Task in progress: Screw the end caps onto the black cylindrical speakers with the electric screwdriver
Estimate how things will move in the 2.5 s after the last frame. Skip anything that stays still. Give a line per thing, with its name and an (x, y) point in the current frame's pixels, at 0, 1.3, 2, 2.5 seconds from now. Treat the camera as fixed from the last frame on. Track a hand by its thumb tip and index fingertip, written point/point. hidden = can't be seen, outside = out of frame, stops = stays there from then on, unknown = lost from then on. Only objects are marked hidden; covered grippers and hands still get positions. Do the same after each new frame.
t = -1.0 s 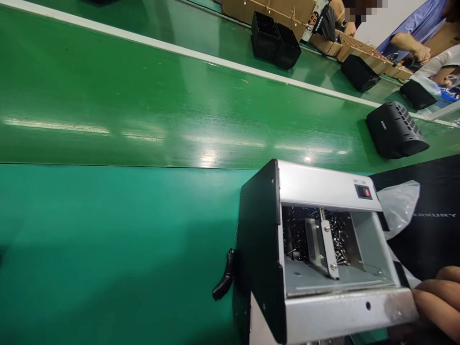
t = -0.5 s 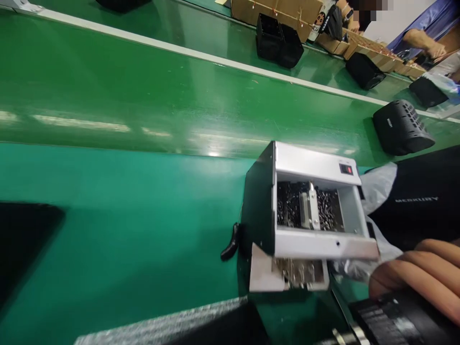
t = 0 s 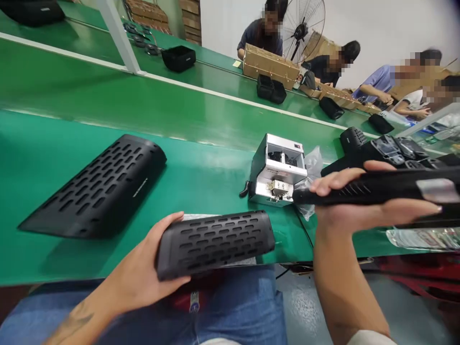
black electric screwdriver: (388, 188) hidden hidden (359, 203)
left hand: (179, 266)/(175, 216) (194, 269)/(178, 219) stops

